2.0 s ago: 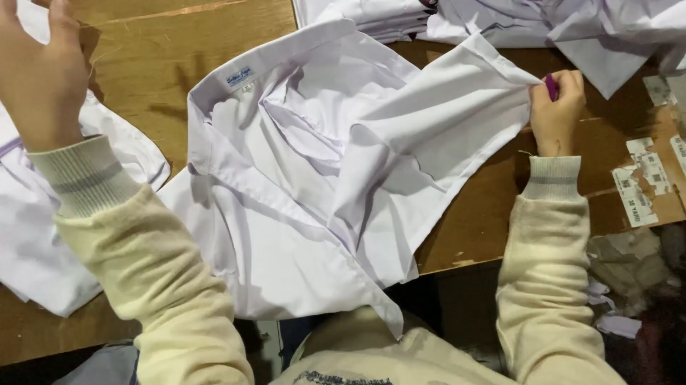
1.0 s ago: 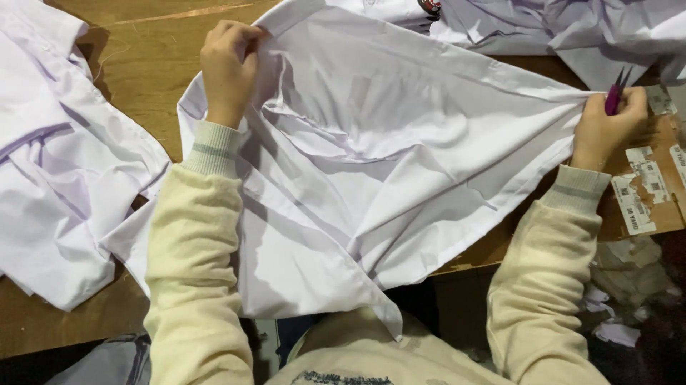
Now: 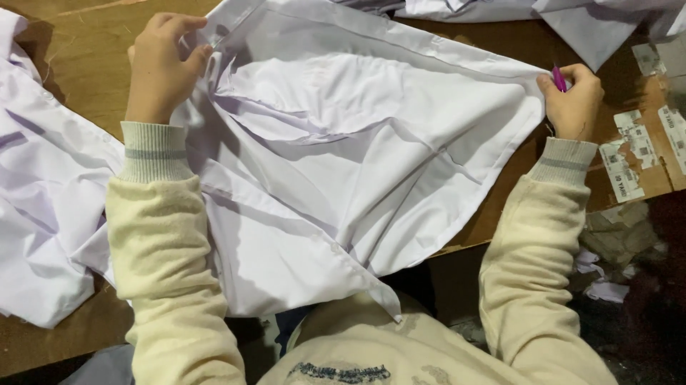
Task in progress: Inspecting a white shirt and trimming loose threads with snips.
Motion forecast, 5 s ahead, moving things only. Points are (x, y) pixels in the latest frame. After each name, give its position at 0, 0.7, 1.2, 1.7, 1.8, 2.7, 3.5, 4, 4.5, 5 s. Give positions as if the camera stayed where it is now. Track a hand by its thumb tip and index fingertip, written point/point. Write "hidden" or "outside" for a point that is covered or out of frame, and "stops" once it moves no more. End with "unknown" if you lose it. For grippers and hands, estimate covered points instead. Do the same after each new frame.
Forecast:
white short-sleeved shirt with flag and crest patches: (338, 150) (323, 160) (325, 162) (339, 160) (338, 160) (336, 167) (343, 168) (321, 197) (309, 210) (314, 208)
black and purple thread snips: (558, 78) (510, 169) (580, 148) (565, 210) (563, 209) (574, 177) (615, 155) (634, 249) (570, 146) (555, 141)
left hand: (208, 49)/(205, 25) (174, 90)/(143, 78) (171, 112)/(143, 98) (200, 123)/(171, 90) (287, 204)/(297, 175) (378, 310)/(385, 280) (213, 44)/(209, 31) (161, 98)/(152, 94) (142, 128)/(169, 110) (249, 97)/(241, 75)
right hand: (542, 77)/(553, 76) (488, 167)/(499, 183) (543, 141)/(565, 143) (534, 203)/(555, 214) (530, 205)/(553, 213) (547, 173)/(558, 175) (574, 146)/(588, 156) (633, 256)/(614, 257) (555, 153)/(569, 144) (545, 147)/(556, 131)

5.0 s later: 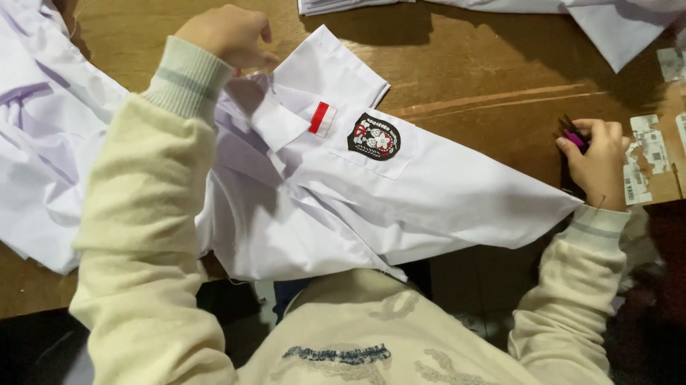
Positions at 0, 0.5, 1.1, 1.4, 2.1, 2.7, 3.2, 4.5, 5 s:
white short-sleeved shirt with flag and crest patches: (327, 182) (334, 178) (324, 180) (328, 178) (346, 146) (339, 151) (340, 155) (338, 168) (345, 164)
left hand: (275, 64)/(267, 42) (298, 56)/(291, 55) outside/(246, 10) outside/(223, 4) outside (233, 60)/(248, 42) (198, 36)/(210, 19) (315, 13)/(298, 9) outside
right hand: (562, 141)/(575, 127) (532, 179)/(527, 171) (518, 256)/(537, 253) (508, 239)/(510, 220) (549, 147)/(565, 139) (515, 210)/(517, 192) (565, 272)/(562, 267) (536, 199)/(538, 198) (548, 196)/(549, 194)

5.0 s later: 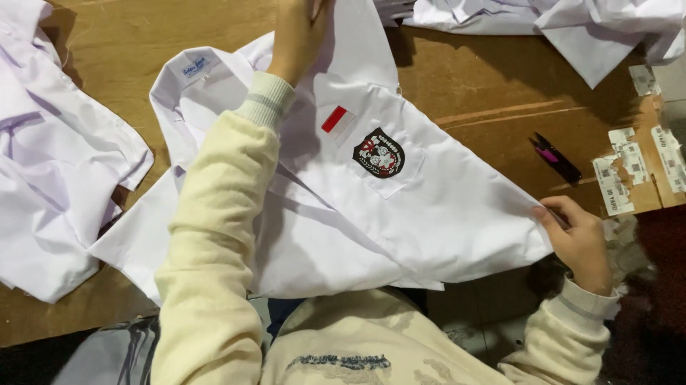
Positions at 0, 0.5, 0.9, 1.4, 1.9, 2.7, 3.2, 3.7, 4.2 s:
white short-sleeved shirt with flag and crest patches: (338, 184) (334, 183) (334, 182) (331, 174) (338, 166) (335, 173) (328, 182) stops
left hand: outside (256, 43)/(268, 34) (231, 89)/(246, 80) (198, 90)/(216, 73) (211, 42)/(219, 31) (247, 76)/(259, 80) (146, 194)/(138, 172) (130, 241)/(92, 238) (58, 250)/(59, 254)
right hand: (537, 211)/(538, 209) (486, 151)/(484, 129) (375, 60)/(382, 45) (503, 71)/(500, 19) (498, 4)/outside (436, 23)/(447, 33) (442, 231)/(439, 226) (420, 274)/(418, 245) (449, 286)/(458, 262)

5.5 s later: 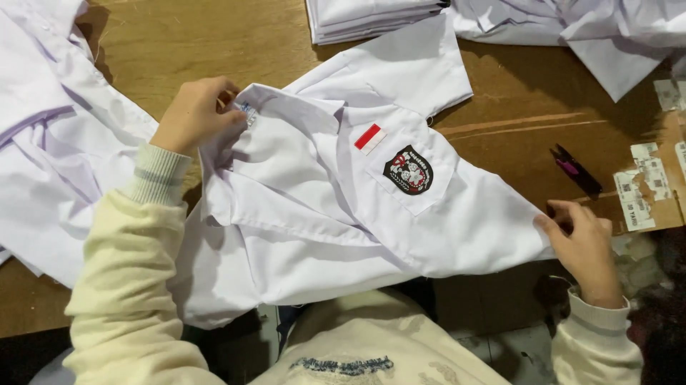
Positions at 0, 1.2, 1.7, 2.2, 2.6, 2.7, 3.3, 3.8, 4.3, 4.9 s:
white short-sleeved shirt with flag and crest patches: (343, 192) (338, 187) (336, 185) (335, 181) (341, 178) (340, 177) (339, 181) stops
black and purple thread snips: (576, 171) (576, 171) (576, 171) (576, 171) (576, 171) (576, 171) (576, 171) (576, 171) (576, 171) (575, 150)
left hand: (241, 115)/(237, 96) (258, 133)/(261, 134) (260, 120)/(263, 130) (266, 124)/(267, 134) (263, 126)/(274, 129) (249, 123)/(269, 114) (236, 84)/(247, 81) (380, 174)/(393, 161) (399, 233)/(422, 210) (336, 148)/(334, 107)
right hand: (539, 219)/(550, 208) (450, 178)/(442, 156) (425, 58)/(440, 59) (431, 32)/(440, 34) (446, 23)/(452, 25) (438, 22)/(447, 23) (431, 17)/(450, 24) (431, 50)/(454, 50) (446, 35)/(464, 37) (560, 148)/(579, 137)

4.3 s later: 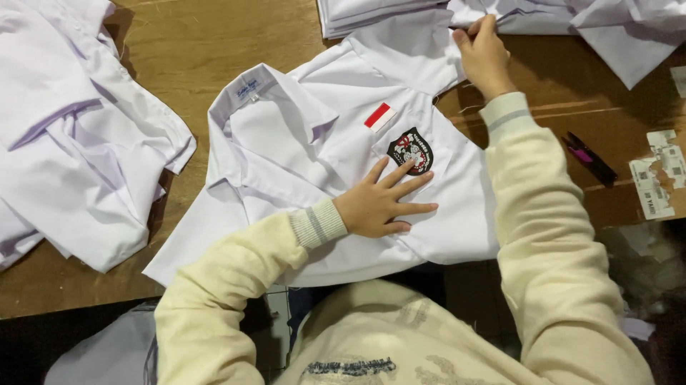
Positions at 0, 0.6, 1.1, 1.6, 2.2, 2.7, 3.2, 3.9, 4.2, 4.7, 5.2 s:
black and purple thread snips: (588, 158) (592, 144) (583, 164) (465, 111) (336, 183) (355, 138) (363, 108) (351, 144) (348, 150) (343, 161) (340, 161)
left hand: (412, 228)/(436, 205) (350, 145)/(348, 105) (313, 123)/(318, 104) (302, 129)/(299, 112) (300, 133)/(298, 111) (325, 152)/(315, 135) (328, 172)/(323, 163) (324, 153)/(317, 148) (323, 164)/(316, 154) (325, 159)/(316, 154) (326, 155)/(317, 152)
right hand: (457, 34)/(475, 34) (576, 144)/(596, 132) (587, 176)/(608, 172) (466, 135)/(465, 105) (345, 165)/(322, 168) (342, 148)/(340, 145) (354, 124)/(348, 117) (349, 147)/(352, 140) (350, 155)/(346, 143) (345, 167)/(343, 154) (341, 166)/(340, 156)

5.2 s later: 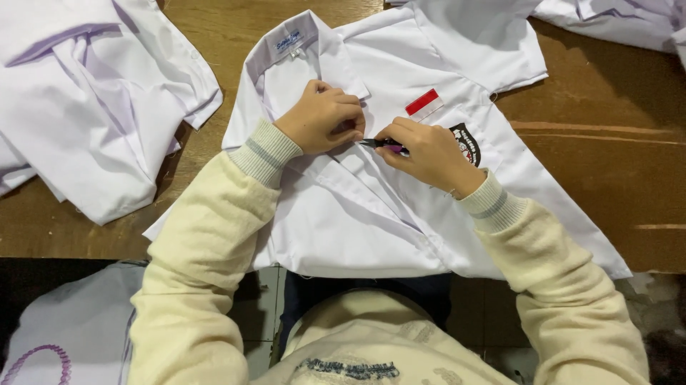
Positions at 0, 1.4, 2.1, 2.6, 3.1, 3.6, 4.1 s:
left hand: (365, 135)/(355, 130) (366, 131)/(356, 128) (358, 143)/(355, 128) (354, 145)/(356, 131) (361, 141)/(356, 133) (364, 134)/(355, 129) (366, 132)/(356, 129)

